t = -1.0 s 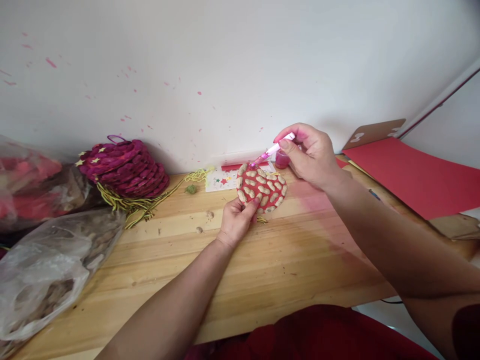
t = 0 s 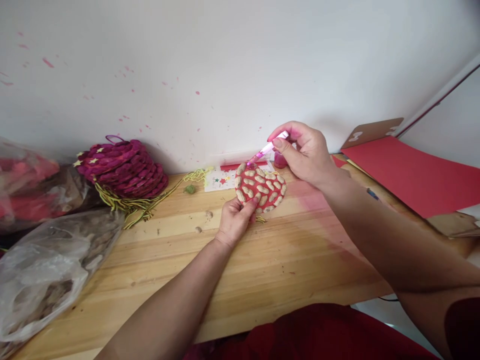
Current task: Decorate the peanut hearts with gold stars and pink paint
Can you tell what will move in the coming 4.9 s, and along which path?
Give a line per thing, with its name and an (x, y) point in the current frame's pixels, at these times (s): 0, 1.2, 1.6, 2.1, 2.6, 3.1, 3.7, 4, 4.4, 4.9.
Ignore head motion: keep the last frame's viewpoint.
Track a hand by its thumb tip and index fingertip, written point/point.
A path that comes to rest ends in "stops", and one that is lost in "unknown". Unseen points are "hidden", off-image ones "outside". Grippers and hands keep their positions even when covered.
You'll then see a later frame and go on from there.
right hand: (273, 140)/(273, 143) (273, 139)/(271, 142) (272, 141)/(271, 145) (268, 151)/(268, 153) (274, 146)/(272, 149) (276, 141)/(275, 146) (277, 138)/(275, 144) (277, 139)/(275, 144) (278, 138)/(277, 143) (280, 137)/(279, 142)

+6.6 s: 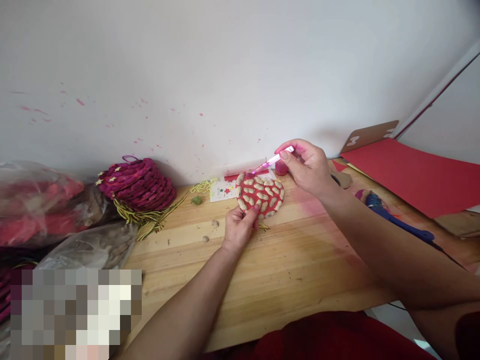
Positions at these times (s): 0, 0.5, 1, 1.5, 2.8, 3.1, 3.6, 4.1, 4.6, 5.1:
white paintbrush stained pink: (272, 160) (278, 159) (273, 158) (269, 158) (278, 164) (278, 165) (283, 163) stops

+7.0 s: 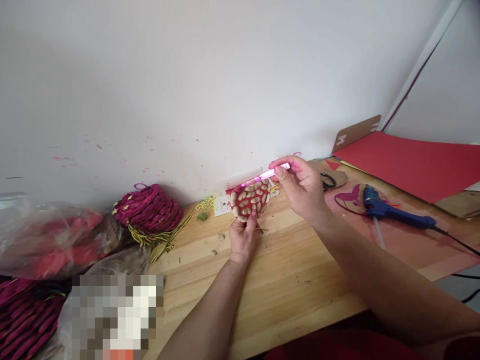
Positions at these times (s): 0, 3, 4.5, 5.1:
white paintbrush stained pink: (266, 175) (259, 158) (279, 160) (281, 156)
right hand: (274, 166)/(271, 169) (252, 150)/(256, 143) (275, 162)/(278, 164) (280, 155)/(281, 157)

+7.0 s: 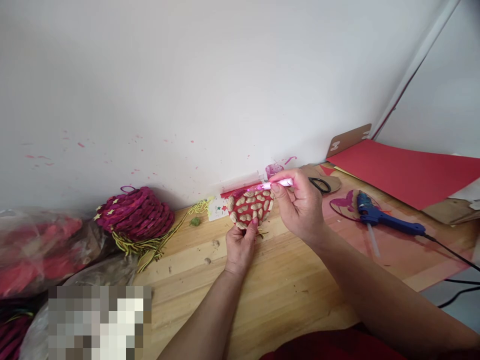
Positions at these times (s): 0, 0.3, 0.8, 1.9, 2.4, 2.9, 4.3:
white paintbrush stained pink: (269, 185) (268, 186) (265, 191) (263, 191) stops
right hand: (275, 184)/(271, 184) (274, 184)/(271, 185) (268, 191)/(265, 191) (264, 192)/(262, 195) stops

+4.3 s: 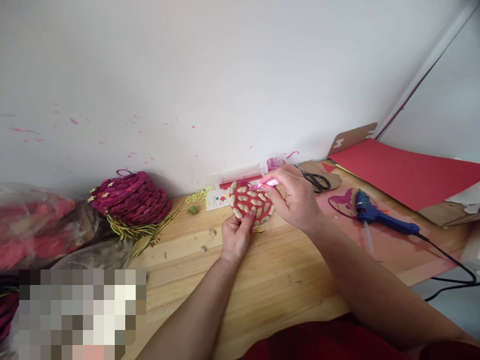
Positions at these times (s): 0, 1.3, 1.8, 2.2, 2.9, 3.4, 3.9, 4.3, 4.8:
white paintbrush stained pink: (263, 184) (264, 183) (269, 178) (271, 177) (277, 175) (274, 177) (288, 158) (278, 151) (277, 157)
left hand: (254, 210)/(251, 226) (250, 208)/(246, 224) (252, 209)/(247, 223) (252, 210)/(246, 225) (254, 212)/(253, 214) (254, 212)/(252, 218) (250, 207)/(243, 224) stops
right hand: (264, 184)/(262, 189) (266, 182)/(264, 185) (272, 174)/(272, 177) (274, 170)/(275, 172) (279, 167)/(279, 170) (276, 171)/(276, 174) (291, 150)/(290, 152) (274, 152)/(276, 155) (273, 158)/(276, 161)

